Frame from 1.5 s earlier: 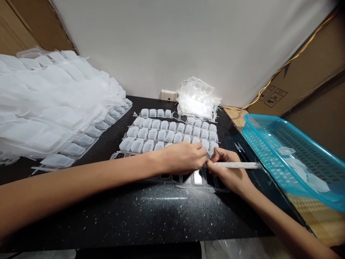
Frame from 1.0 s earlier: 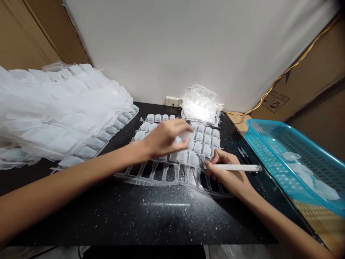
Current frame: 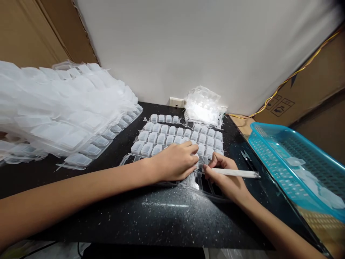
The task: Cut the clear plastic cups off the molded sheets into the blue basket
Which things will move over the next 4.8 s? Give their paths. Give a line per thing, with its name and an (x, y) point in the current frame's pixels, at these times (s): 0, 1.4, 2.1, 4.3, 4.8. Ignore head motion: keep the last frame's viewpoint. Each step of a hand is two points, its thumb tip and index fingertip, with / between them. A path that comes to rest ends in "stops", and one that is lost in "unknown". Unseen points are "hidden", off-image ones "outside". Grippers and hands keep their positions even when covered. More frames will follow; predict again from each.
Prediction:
white craft knife: (233, 173) (243, 177) (229, 179) hidden (274, 212)
molded sheet of clear plastic cups: (175, 142) (176, 147) (176, 147) (183, 160) (183, 161)
single clear plastic cup: hidden hidden hidden (265, 186) (258, 182)
left hand: (195, 166)/(189, 165) (199, 179)/(199, 166) (195, 178)/(196, 161) (219, 160)/(222, 158) (224, 156)/(225, 153)
right hand: (203, 167)/(212, 172) (212, 156)/(211, 156) (202, 175)/(197, 162) unknown

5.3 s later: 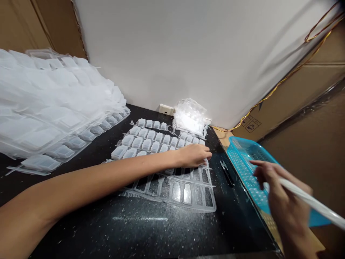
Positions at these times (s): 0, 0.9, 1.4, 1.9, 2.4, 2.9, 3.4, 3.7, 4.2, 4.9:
white craft knife: (307, 199) (232, 170) (231, 164) (223, 166) (219, 161) (216, 162) (209, 158) (205, 159) (208, 158) (209, 159)
molded sheet of clear plastic cups: (164, 150) (166, 150) (166, 163) (167, 165) (167, 164) (167, 164) (163, 162) (162, 164) (163, 164) (164, 153)
bunch of clear plastic cups: hidden hidden (201, 148) (198, 148) (194, 148) (191, 148) hidden hidden hidden (166, 113)
left hand: (205, 164)/(206, 161) (207, 164)/(206, 165) (205, 150)/(205, 150) (202, 160)/(200, 159) (192, 156)/(195, 155) (193, 151)/(193, 152) (181, 153)/(184, 155) (181, 159)/(184, 157) (179, 158)/(182, 156) (179, 112)/(176, 114)
right hand: (261, 163)/(253, 162) (209, 164)/(218, 168) (210, 161)/(217, 163) (203, 165)/(210, 165) (199, 160)/(206, 160) (195, 163)/(201, 163) (189, 158)/(196, 158) (186, 159)/(193, 159) (187, 157)/(194, 158) (189, 153)/(194, 155)

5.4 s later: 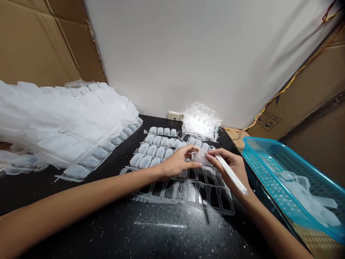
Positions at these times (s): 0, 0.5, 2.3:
white craft knife: (231, 173) (230, 173) (283, 155)
right hand: (206, 156)/(206, 157) (206, 157)/(207, 155) (280, 147)/(293, 144)

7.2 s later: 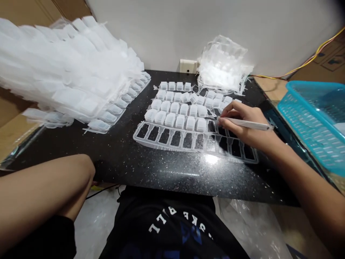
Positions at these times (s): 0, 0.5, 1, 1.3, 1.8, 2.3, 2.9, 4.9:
white craft knife: (246, 124) (239, 124) (247, 123) (241, 124) (240, 126) (239, 128) (228, 122) (227, 122)
molded sheet of clear plastic cups: (197, 119) (197, 119) (197, 119) (201, 119) (199, 114) (197, 124) (199, 116) (187, 110)
right hand: (220, 120)/(223, 119) (220, 119)/(222, 121) (215, 120)/(222, 124) (212, 123)/(222, 127) (212, 123)/(223, 129) (214, 125)/(224, 130) (203, 121)/(214, 124) (196, 117)/(208, 125)

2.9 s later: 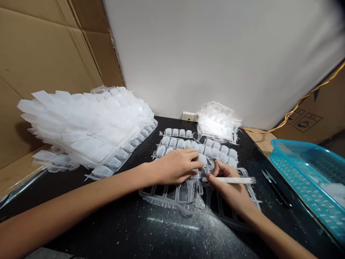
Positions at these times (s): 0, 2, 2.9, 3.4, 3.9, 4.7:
white craft knife: (231, 180) (230, 181) (225, 180) (212, 173) (208, 172) (195, 173)
molded sheet of clear plastic cups: (202, 165) (192, 165) (192, 165) (195, 162) stops
left hand: (196, 173)/(197, 171) (274, 253)/(291, 253) (172, 132)/(170, 135) (178, 170)/(178, 170) (180, 163)/(181, 164) (165, 174)/(166, 171)
right hand: (206, 175)/(217, 179) (199, 172)/(211, 179) (198, 173)/(208, 180) (190, 169)/(198, 174) (190, 172)/(198, 175) (175, 172)/(184, 176)

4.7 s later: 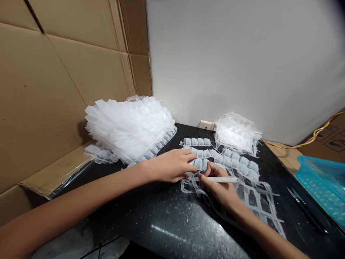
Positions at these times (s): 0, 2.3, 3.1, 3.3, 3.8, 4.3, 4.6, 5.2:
white craft knife: (218, 179) (212, 185) (236, 195) (213, 185) (205, 183) (203, 185) (206, 182) (298, 218)
molded sheet of clear plastic cups: (218, 167) (201, 171) (207, 172) (212, 170) (213, 173) (211, 176) (219, 181) (219, 181)
bunch of clear plastic cups: hidden hidden hidden hidden hidden (170, 160) (155, 135) (201, 168)
left hand: (189, 176)/(190, 174) (177, 176)/(188, 178) (176, 183)/(179, 179) (174, 182)/(177, 177) (174, 183)/(179, 179) (169, 152)/(169, 158) (158, 128)/(157, 129) (197, 162)/(194, 161)
right hand: (199, 176)/(207, 180) (201, 182)/(213, 186) (200, 177)/(210, 187) (188, 179)/(196, 185) (184, 179)/(192, 183) (184, 182)/(192, 186) (184, 177)/(193, 180) (231, 182)/(233, 192)

